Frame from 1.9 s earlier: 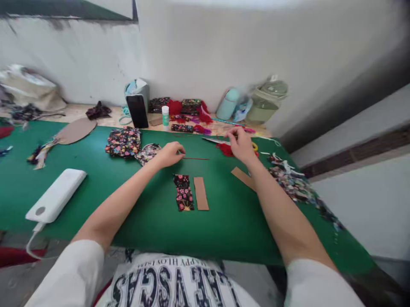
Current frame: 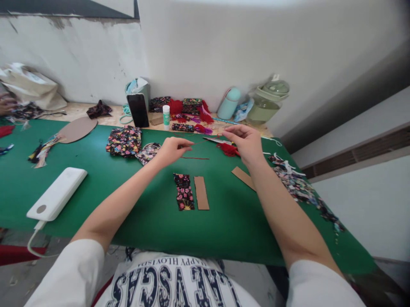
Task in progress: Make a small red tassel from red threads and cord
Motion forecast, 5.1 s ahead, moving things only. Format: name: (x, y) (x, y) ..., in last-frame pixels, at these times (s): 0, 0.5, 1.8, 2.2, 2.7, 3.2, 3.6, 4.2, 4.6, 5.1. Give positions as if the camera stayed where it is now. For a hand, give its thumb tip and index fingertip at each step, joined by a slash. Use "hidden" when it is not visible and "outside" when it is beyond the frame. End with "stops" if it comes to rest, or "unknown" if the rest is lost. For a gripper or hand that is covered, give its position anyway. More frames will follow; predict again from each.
red thread: (208, 138) (199, 142) (192, 157) hidden hidden hidden hidden hidden hidden hidden
red thread: hidden hidden hidden hidden hidden (227, 139) (228, 134) (206, 142) (198, 145) (192, 148)
left hand: (191, 149)/(194, 147) (180, 145)/(182, 147) (174, 154)/(176, 155) (173, 145)/(178, 141) (178, 146)/(181, 146) (180, 148)/(184, 148) (182, 150)/(187, 150) (196, 154)/(200, 154) (180, 149)/(180, 151) (173, 147)/(176, 150)
right hand: (221, 132)/(224, 131) (216, 138)/(220, 140) (207, 156)/(206, 159) (225, 142)/(222, 141) (216, 146)/(214, 146) (227, 129)/(227, 132) (232, 121)/(238, 119) (214, 131)/(217, 131) (211, 140)/(217, 141) (209, 147)/(211, 150)

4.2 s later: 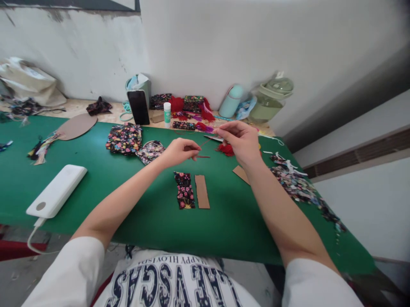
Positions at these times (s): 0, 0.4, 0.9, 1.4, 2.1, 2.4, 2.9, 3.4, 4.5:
red thread: (208, 140) (199, 143) (194, 146) (192, 153) (192, 155) hidden hidden hidden hidden
left hand: (198, 152)/(201, 153) (181, 147)/(181, 149) (174, 146)/(177, 148) (174, 147)/(178, 148) (174, 150)/(176, 153) (177, 148)/(178, 150) (178, 146)/(178, 148) (174, 148)/(180, 148) (212, 161)/(216, 152)
right hand: (216, 130)/(219, 129) (213, 138)/(218, 139) (211, 146)/(213, 149) (208, 152)/(211, 153) (209, 155)/(208, 158) (218, 146)/(213, 147) (215, 149)/(214, 148) (220, 138)/(217, 139) (221, 127)/(220, 125)

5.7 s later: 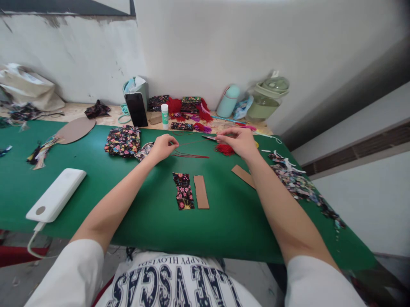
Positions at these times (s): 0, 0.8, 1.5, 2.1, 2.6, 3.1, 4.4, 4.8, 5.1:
red thread: (197, 142) (191, 153) (191, 153) (190, 154) (190, 155) hidden hidden hidden hidden
red thread: hidden hidden hidden hidden hidden hidden (232, 135) (228, 133) (203, 147)
left hand: (176, 145)/(178, 146) (171, 148)/(173, 149) (172, 150)/(173, 151) (171, 150)/(173, 152) (171, 152)/(172, 153) (168, 149)/(174, 150) (171, 149)/(175, 150) (176, 149)/(182, 146) (199, 162)/(205, 153)
right hand: (215, 137)/(219, 136) (211, 149)/(211, 152) (211, 150)/(211, 153) (210, 153)/(209, 156) (208, 155)/(207, 158) (223, 141)/(220, 142) (238, 121)/(237, 123) (235, 120)/(237, 117) (209, 138)/(210, 137)

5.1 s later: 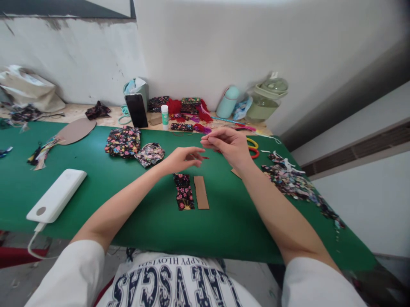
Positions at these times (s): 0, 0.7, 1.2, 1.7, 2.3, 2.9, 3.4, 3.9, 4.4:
red thread: (202, 148) (197, 142) (192, 151) (191, 155) hidden hidden hidden hidden hidden
red thread: hidden hidden hidden hidden hidden hidden (225, 145) (231, 135) (225, 133)
small round floral fabric piece: (150, 154) (150, 154) (150, 154) (150, 154) (141, 152) stops
left hand: (199, 163)/(204, 154) (176, 147)/(181, 147) (172, 150)/(177, 151) (172, 152)/(175, 153) (161, 153)/(167, 153) (158, 153)/(162, 154) (162, 152)/(166, 152) (168, 149)/(170, 150) (180, 149)/(182, 146)
right hand: (208, 138)/(209, 137) (212, 137)/(214, 138) (209, 151)/(209, 151) (209, 156)/(208, 158) unknown

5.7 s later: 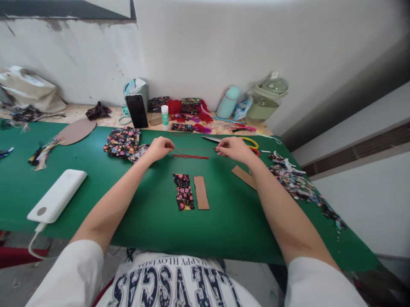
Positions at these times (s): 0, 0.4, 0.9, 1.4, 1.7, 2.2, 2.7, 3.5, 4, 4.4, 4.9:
left hand: (170, 150)/(175, 150) (169, 152)/(172, 153) (167, 151)/(172, 152) (167, 152)/(170, 152) (164, 152)/(169, 152) (165, 153)/(168, 154) (164, 152)/(166, 153) (169, 151)/(170, 151) stops
right hand: (216, 149)/(218, 151) (213, 155)/(215, 158) (211, 155)/(211, 158) (211, 156)/(211, 158) (211, 156)/(211, 158) (214, 152)/(213, 154) (220, 146)/(220, 148) (214, 149)/(211, 147) (218, 140)/(215, 141) (232, 126)/(228, 124) (214, 150)/(214, 149)

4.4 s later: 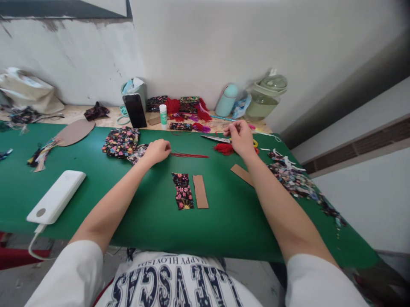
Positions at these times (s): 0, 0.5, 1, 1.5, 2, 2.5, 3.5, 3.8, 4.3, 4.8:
red thread: hidden hidden (227, 137) (225, 132) (217, 135) (211, 139) (197, 141) (192, 148) (190, 154) (190, 155)
left hand: (168, 151)/(169, 151) (169, 150)/(169, 151) (169, 149)/(170, 151) (177, 150)/(179, 148) (193, 153)/(196, 152) (196, 153)/(198, 143) (178, 145)/(178, 146) (172, 148)/(175, 149) stops
right hand: (231, 124)/(227, 122) (213, 149)/(213, 148) (228, 125)/(225, 125) (231, 117)/(231, 113) (221, 122)/(223, 121) (217, 126)/(220, 125) (214, 137)/(221, 136) (210, 148)/(212, 148) (208, 154)/(207, 156) (208, 153)/(208, 157)

